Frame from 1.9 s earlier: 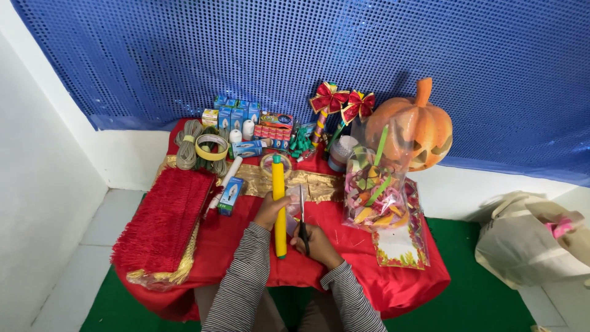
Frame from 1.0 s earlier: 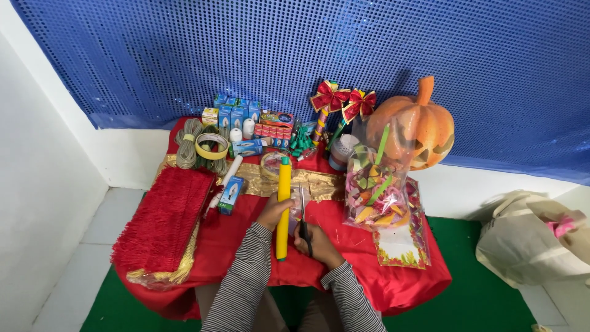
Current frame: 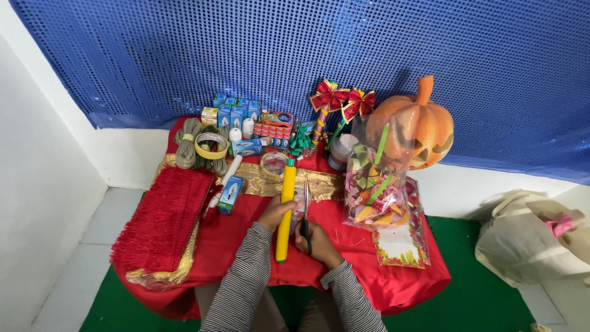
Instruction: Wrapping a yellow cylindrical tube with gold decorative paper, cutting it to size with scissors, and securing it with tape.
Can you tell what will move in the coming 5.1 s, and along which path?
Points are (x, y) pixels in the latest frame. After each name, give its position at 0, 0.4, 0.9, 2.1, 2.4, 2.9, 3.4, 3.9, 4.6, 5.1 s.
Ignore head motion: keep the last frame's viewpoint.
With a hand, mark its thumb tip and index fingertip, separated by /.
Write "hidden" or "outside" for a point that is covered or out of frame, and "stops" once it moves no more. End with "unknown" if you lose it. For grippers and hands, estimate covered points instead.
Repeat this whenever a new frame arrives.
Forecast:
yellow tube with green ends: (285, 210) (284, 211) (284, 212) (283, 211) (284, 211) (285, 211) (284, 211) (281, 210) (261, 200) (254, 204)
black-handled scissors: (305, 219) (305, 218) (305, 218) (304, 218) (305, 219) (305, 219) (313, 215) (332, 227) (366, 259) (379, 256)
pale translucent ribbon strip: (299, 207) (298, 206) (297, 209) (296, 207) (297, 206) (297, 207) (297, 206) (294, 208) (271, 196) (265, 196)
left hand: (300, 206)/(299, 200) (301, 204)/(297, 201) (305, 196)/(298, 202) (300, 200)/(295, 200) (300, 200)/(296, 198) (301, 200)/(297, 198) (301, 198)/(297, 198) (295, 194)/(293, 193) (261, 180)/(262, 180) (240, 183)/(243, 180)
right hand: (293, 240)/(295, 238) (290, 238)/(296, 238) (294, 238)/(296, 237) (297, 236)/(296, 239) (295, 236)/(297, 239) (293, 237)/(297, 238) (302, 230)/(300, 230) (310, 238)/(315, 227) (370, 290)/(370, 246) (391, 281)/(388, 254)

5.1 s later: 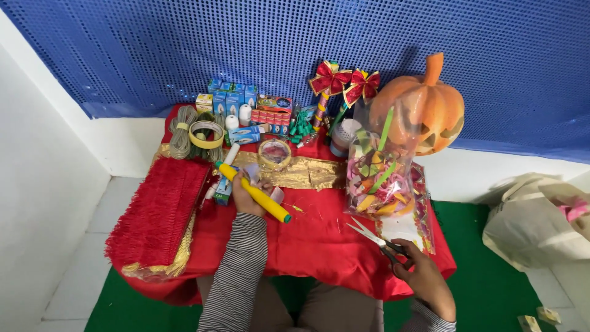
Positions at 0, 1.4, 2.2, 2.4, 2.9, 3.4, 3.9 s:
black-handled scissors: (383, 244) (342, 206) (315, 182) stops
right hand: (395, 270)/(392, 243) (344, 223)/(353, 215) (313, 196)/(310, 192) (300, 222)/(286, 207) (354, 262)/(350, 246) (338, 248)/(329, 230) (411, 284)/(415, 286)

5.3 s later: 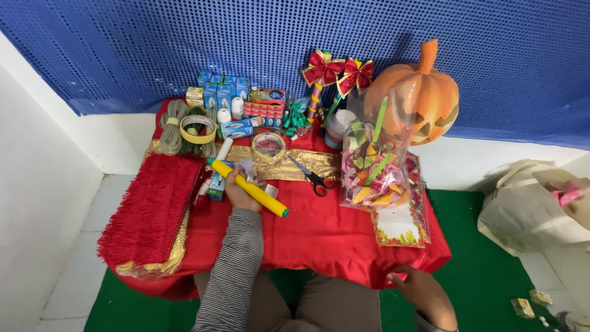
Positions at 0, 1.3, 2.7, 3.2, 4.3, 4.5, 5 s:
yellow tube with green ends: (249, 187) (275, 197) (294, 197) (299, 202) (299, 203) (298, 202) (297, 199)
pale translucent ribbon strip: (258, 180) (292, 191) (305, 178) (307, 176) (297, 170) stops
left hand: (236, 169)/(238, 168) (289, 175)/(287, 178) (298, 179)/(300, 180) (300, 184)/(301, 188) (301, 183)/(302, 185) (296, 180)/(300, 187) (295, 177)/(299, 181)
right hand: (390, 278)/(394, 276) (328, 167)/(325, 164) (309, 173)/(312, 173) (308, 175)/(317, 164) (308, 186)/(300, 173) stops

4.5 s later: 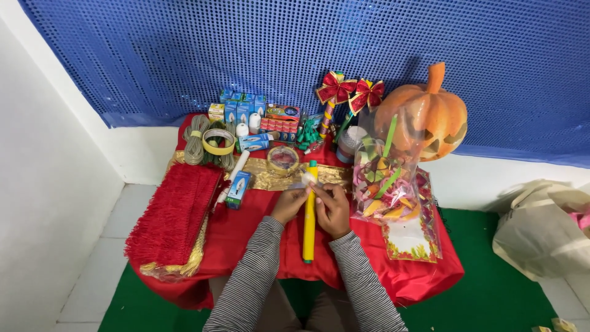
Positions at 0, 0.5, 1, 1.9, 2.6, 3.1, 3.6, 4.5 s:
left hand: (308, 191)/(311, 198) (307, 188)/(311, 192) stops
right hand: (319, 198)/(311, 184) (319, 197)/(312, 181) (317, 195)/(315, 182) (324, 188)/(333, 189) (315, 193)/(318, 191) (315, 194)/(316, 191) (317, 194)/(314, 190) (315, 193)/(310, 198)

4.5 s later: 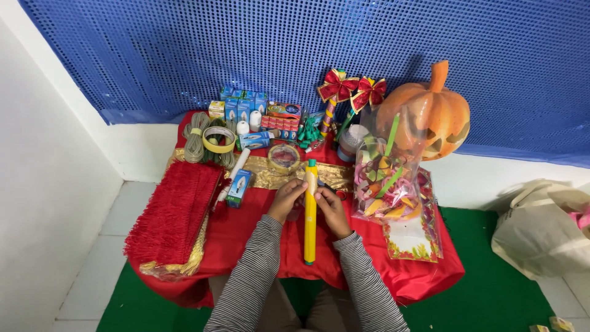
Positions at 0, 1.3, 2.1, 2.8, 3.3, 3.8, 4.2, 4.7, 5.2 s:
yellow tube with green ends: (311, 212) (312, 211) (313, 214) (321, 209) (324, 206) (319, 199) (316, 193) (306, 179) (305, 178)
pale translucent ribbon strip: (312, 184) (313, 183) (315, 184) (310, 196) (309, 201) (306, 197) stops
left hand: (307, 182)/(308, 188) (308, 185)/(309, 186) (311, 187)/(310, 183) (311, 189)/(311, 178) (304, 184)/(306, 174) (299, 178)/(299, 166) (292, 175)/(292, 165) (285, 171)/(280, 168) (291, 171)/(284, 163)
right hand: (316, 192)/(310, 196) (317, 191)/(311, 197) (319, 191)/(313, 199) (322, 188)/(319, 197) (332, 186)/(311, 194) (317, 205)/(315, 194) (326, 197)/(314, 191) (315, 201)/(306, 193) (320, 192)/(315, 200)

